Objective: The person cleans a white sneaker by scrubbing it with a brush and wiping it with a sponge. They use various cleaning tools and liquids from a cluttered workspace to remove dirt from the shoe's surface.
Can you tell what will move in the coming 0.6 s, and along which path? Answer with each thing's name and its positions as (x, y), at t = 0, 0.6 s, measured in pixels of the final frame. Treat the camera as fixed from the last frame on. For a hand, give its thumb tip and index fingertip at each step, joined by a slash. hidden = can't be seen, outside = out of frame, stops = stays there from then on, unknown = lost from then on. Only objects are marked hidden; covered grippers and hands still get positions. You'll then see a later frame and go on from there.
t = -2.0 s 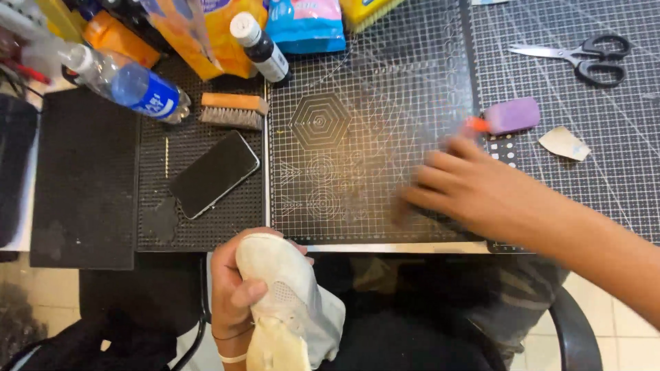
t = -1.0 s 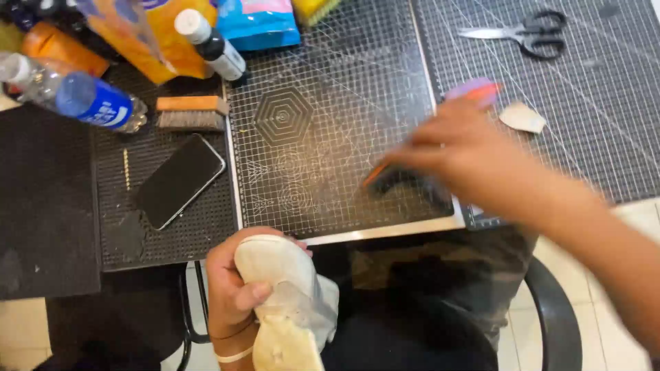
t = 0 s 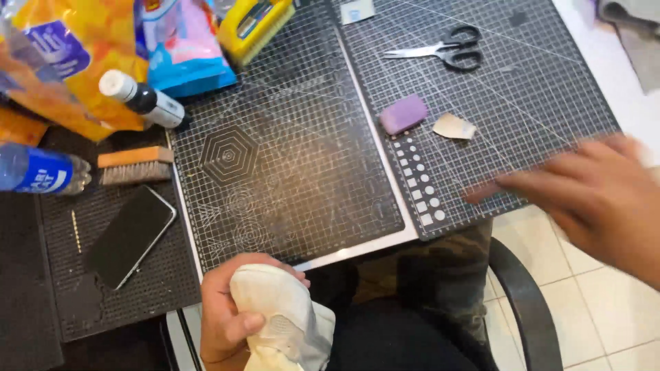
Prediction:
white sneaker: (280, 319) (332, 352)
orange and black wire brush: (552, 173) (438, 309)
left hand: (260, 314)/(281, 265) (351, 351)/(373, 301)
right hand: (541, 197)/(494, 184) (416, 309)/(447, 306)

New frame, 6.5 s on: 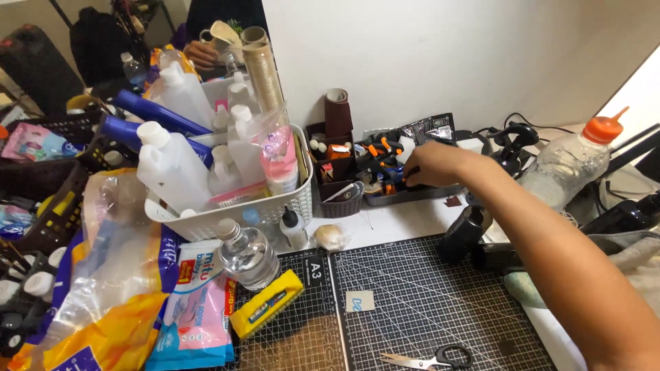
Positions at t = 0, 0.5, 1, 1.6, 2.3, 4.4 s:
small tan sponge block: hidden hidden hidden (467, 176) outside outside
right hand: (408, 182)/(405, 179) (419, 125)/(412, 130) (447, 158)/(440, 169) (479, 143)/(459, 145) outside outside

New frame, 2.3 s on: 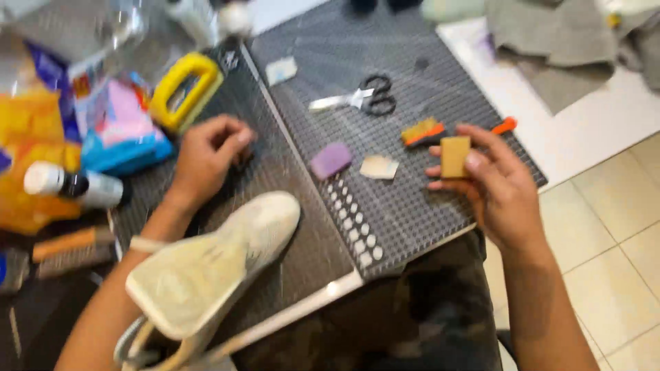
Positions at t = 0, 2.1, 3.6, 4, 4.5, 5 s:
small tan sponge block: (456, 157) (362, 113) (348, 80) outside (267, 128) (265, 135)
left hand: (249, 131)/(248, 140) (248, 119)/(252, 126) (223, 130)/(230, 138) (213, 128)/(223, 122) (207, 127)/(212, 119) (204, 115)/(212, 107)
right hand: (464, 158)/(454, 130) (528, 25)/(535, 32) (317, 89)/(338, 74) outside (247, 109)/(239, 106) (242, 106)/(228, 97)

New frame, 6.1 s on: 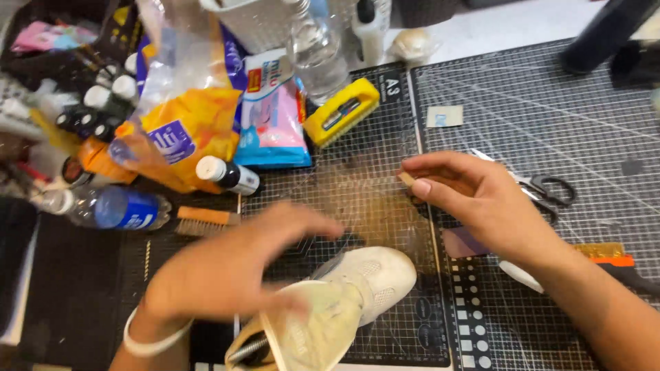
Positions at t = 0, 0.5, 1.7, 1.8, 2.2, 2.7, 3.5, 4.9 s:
white sneaker: (325, 307) (343, 307) (345, 299) (345, 300) (344, 296) (346, 295) (350, 299) (351, 298)
small tan sponge block: (409, 180) (457, 265) (424, 290) (402, 297) (421, 288) (406, 284) (406, 283) (401, 297)
left hand: (312, 310)/(340, 230) (328, 359)/(351, 320) (334, 330)/(336, 316) (335, 330)/(340, 319) (339, 341)/(340, 313) (331, 326)/(336, 310) (334, 337)/(337, 313) (334, 328)/(337, 307)
right hand: (415, 188)/(403, 169) (438, 275)/(443, 244) (409, 274)/(412, 262) (382, 288)/(387, 273) (404, 274)/(413, 256) (388, 269)/(401, 248) (386, 268)/(388, 280) (397, 290)/(406, 272)

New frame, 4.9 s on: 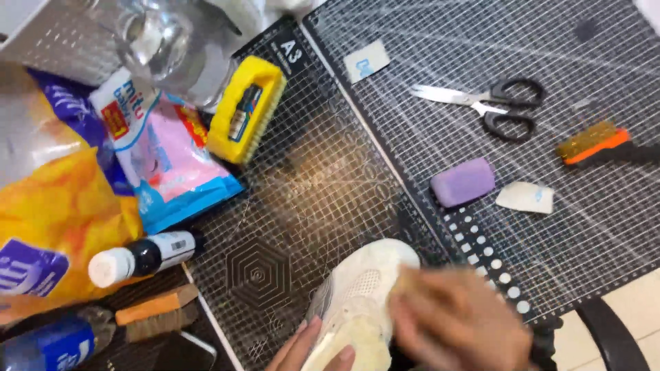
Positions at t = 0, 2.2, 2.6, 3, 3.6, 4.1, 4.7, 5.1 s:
white sneaker: (357, 314) hidden (355, 316) (353, 318) (355, 312) (351, 314) (336, 331) (337, 331)
small tan sponge block: (408, 289) (397, 275) (416, 247) (392, 295) (415, 291) (423, 282) (412, 289) (424, 261)
right hand: (403, 299)/(405, 274) (390, 281)/(388, 265) (401, 277)/(401, 263) (378, 296)/(383, 280) (403, 307)/(408, 293) (416, 303)/(422, 290) (406, 305)/(411, 284) (410, 299)/(408, 275)

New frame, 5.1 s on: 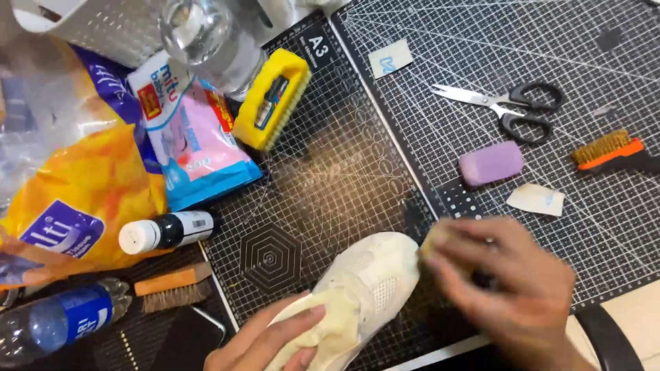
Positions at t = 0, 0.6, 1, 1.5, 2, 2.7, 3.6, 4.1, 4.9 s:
white sneaker: (349, 307) (346, 310) (343, 316) (355, 298) (346, 294) (343, 298) (340, 303) (336, 304) (334, 303)
small tan sponge block: (437, 247) (406, 308) (474, 241) (423, 285) (418, 290) (440, 234) (406, 297) (413, 312) (425, 280)
left hand: (306, 336)/(326, 311) (301, 345)/(323, 318) (301, 338)/(320, 299) (371, 344)/(331, 293) (356, 337)/(325, 293) (355, 336)/(320, 283) (349, 333)/(313, 288) (341, 338)/(307, 287) (331, 339)/(303, 283)
right hand: (421, 282)/(421, 259) (407, 310)/(408, 291) (451, 250)/(460, 223) (399, 303)/(398, 276) (409, 301)/(415, 268) (426, 289)/(417, 250) (413, 287)/(411, 250) (448, 283)/(449, 264) (412, 303)/(414, 281)

